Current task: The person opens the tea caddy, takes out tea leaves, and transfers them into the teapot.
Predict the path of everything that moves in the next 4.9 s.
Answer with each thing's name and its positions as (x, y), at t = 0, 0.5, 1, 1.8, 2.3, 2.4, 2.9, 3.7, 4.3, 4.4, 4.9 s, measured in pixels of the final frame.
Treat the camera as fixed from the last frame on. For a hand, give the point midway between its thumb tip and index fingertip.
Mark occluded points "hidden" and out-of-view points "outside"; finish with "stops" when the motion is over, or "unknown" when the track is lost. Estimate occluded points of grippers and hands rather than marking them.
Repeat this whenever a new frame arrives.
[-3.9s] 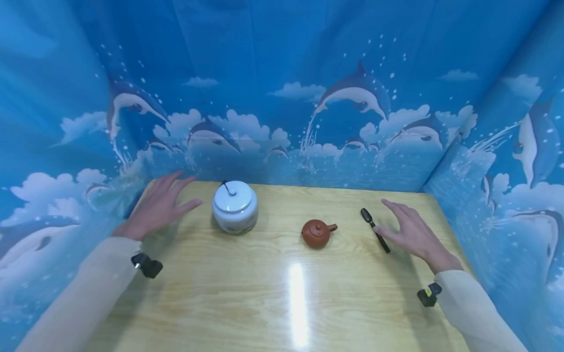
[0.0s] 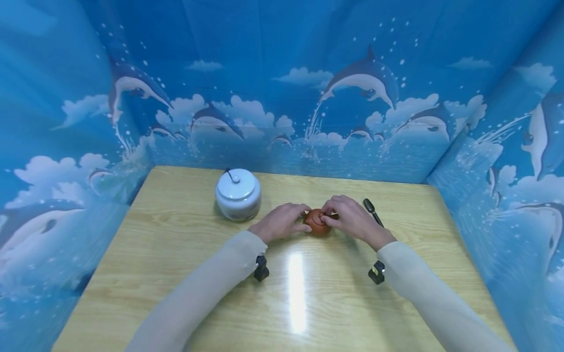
small brown clay teapot lid: (319, 217) (323, 215) (335, 218) (345, 236) (343, 243) (343, 245) stops
left hand: (312, 221) (311, 221) (311, 221) (312, 220) (312, 218) (311, 217) (311, 217) (310, 214) (297, 201) (292, 199) (267, 187)
right hand: (321, 218) (325, 215) (338, 220) (349, 237) (347, 244) (346, 245) (345, 247) (346, 232) (335, 211) (332, 208) (315, 195)

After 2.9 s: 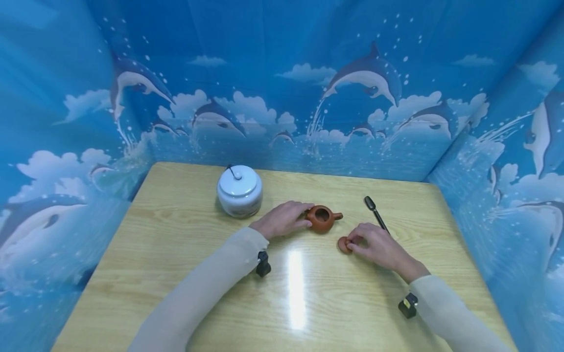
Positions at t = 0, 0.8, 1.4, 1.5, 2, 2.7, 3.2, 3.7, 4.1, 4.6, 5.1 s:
left hand: (313, 215) (311, 211) (298, 199) (294, 196) (269, 184) (239, 175) (224, 177) (222, 182) (225, 184) (231, 185) (237, 186)
right hand: (346, 245) (348, 229) (336, 208) (333, 205) (317, 193) (300, 184) (283, 179) (266, 177) (256, 176) (240, 179) (234, 180)

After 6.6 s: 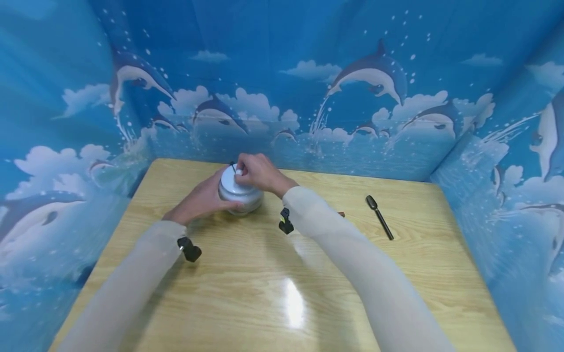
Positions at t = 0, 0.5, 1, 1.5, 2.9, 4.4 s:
white ceramic tea caddy lid with tassel: (238, 179) (237, 178) (240, 180) (245, 181) (266, 248) (274, 256)
right hand: (236, 173) (237, 173) (240, 175) (246, 175) (266, 247) (273, 253)

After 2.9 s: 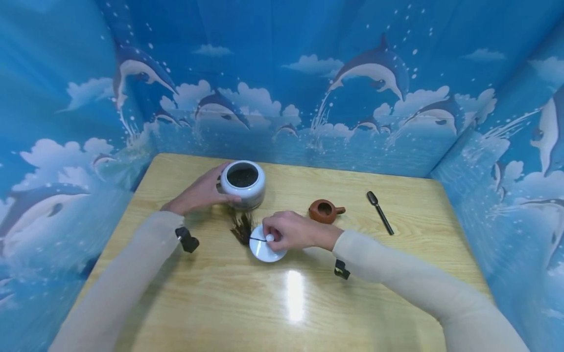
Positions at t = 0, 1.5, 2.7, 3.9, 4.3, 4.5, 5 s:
right hand: (268, 241) (274, 248) (344, 203) (375, 211) (377, 214) (380, 216) (388, 224)

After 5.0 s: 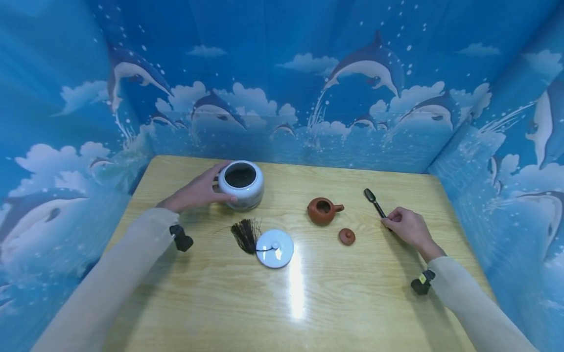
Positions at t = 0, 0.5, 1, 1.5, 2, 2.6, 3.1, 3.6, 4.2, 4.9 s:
black tea scoop: (380, 209) (384, 206) (388, 202) (390, 195) (382, 185) (364, 171) (345, 166) (325, 162) (301, 156) (282, 152)
right hand: (386, 221) (391, 212) (399, 202) (401, 192) (394, 181) (376, 164) (356, 161) (336, 156) (310, 150) (289, 145)

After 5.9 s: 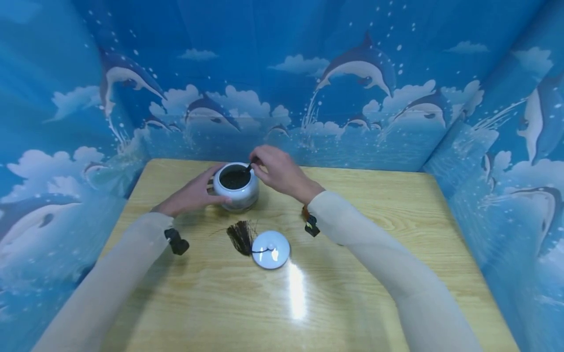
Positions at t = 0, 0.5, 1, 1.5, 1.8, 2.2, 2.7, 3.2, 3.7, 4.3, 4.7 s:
black tea scoop: (249, 167) (248, 168) (249, 173) (251, 174) (255, 171) (259, 169) (263, 170) (268, 164) (289, 161) (314, 167) (328, 170)
scoopful of dark tea leaves: hidden hidden hidden hidden (235, 180) (236, 178) (238, 175) (245, 169) (266, 163) (291, 168) (304, 170)
right hand: (249, 165) (247, 168) (249, 172) (252, 170) (259, 167) (267, 164) (272, 165) (280, 160) (302, 156) (326, 163) (340, 166)

